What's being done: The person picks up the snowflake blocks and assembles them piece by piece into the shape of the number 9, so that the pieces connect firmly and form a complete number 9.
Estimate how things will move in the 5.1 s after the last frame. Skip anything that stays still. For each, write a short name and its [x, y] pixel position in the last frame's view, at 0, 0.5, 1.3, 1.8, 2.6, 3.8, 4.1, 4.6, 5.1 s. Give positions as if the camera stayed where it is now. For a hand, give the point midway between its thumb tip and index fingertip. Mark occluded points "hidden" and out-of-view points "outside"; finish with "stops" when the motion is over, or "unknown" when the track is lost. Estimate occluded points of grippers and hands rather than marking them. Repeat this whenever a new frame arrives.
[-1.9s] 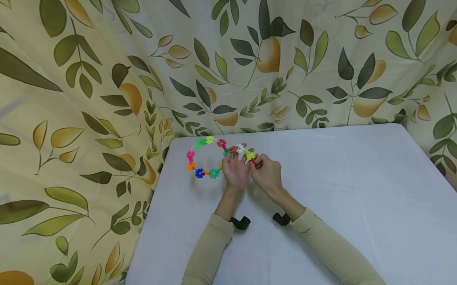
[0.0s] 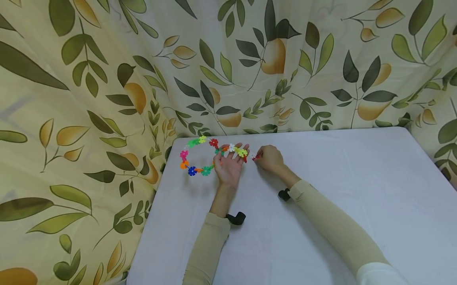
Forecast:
red snowflake block: [255, 158] [254, 160] [248, 164] [248, 163] [247, 161] [248, 159] [243, 161] stops
right hand: [265, 158] [264, 159] [258, 163] [258, 164] [257, 163] [257, 161] [258, 159] stops

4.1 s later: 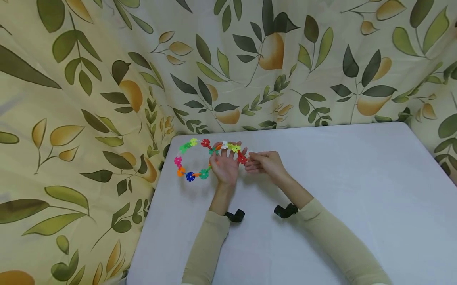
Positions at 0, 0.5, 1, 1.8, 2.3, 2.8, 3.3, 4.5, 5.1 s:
red snowflake block: [242, 159] [244, 161] [244, 161] [242, 158] [241, 158] [242, 157] [243, 156] [246, 151] [247, 151]
white snowflake block: [250, 153] [250, 153] [250, 153] [252, 158] [250, 162] [246, 163] [246, 161] [251, 157] [252, 158]
right hand: [256, 156] [260, 151] [258, 153] [262, 156] [260, 162] [254, 169] [254, 168] [259, 164] [261, 165]

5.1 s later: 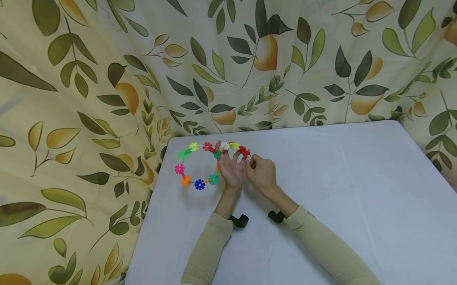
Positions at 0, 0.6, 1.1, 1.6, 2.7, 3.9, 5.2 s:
multicolored snowflake block assembly: [216, 155] [216, 157] [216, 158] [212, 156] [212, 158] [213, 159] [223, 148]
red snowflake block: [243, 151] [243, 152] [242, 152] [239, 152] [238, 152] [239, 153] [246, 166]

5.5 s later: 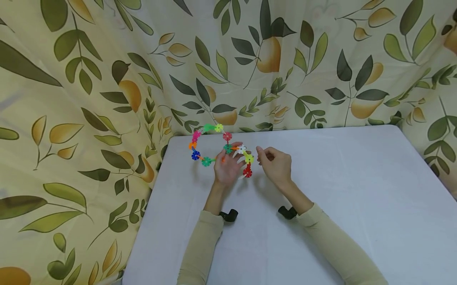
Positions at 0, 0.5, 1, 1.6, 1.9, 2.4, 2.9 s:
multicolored snowflake block assembly: [228, 149] [233, 152] [242, 156] [254, 160] [259, 159] [262, 156] [265, 157]
red snowflake block: [248, 165] [248, 176] [250, 184] [254, 189] [258, 186] [261, 181] [265, 179]
red snowflake block: [247, 172] [244, 182] [244, 189] [247, 191] [252, 188] [255, 183] [259, 182]
white snowflake block: [241, 176] [236, 184] [236, 188] [239, 188] [244, 186] [248, 181] [252, 180]
left hand: [241, 147] [243, 152] [247, 157] [261, 159] [265, 157] [268, 153] [269, 154]
right hand: [265, 154] [270, 150] [272, 147] [280, 136] [283, 134] stops

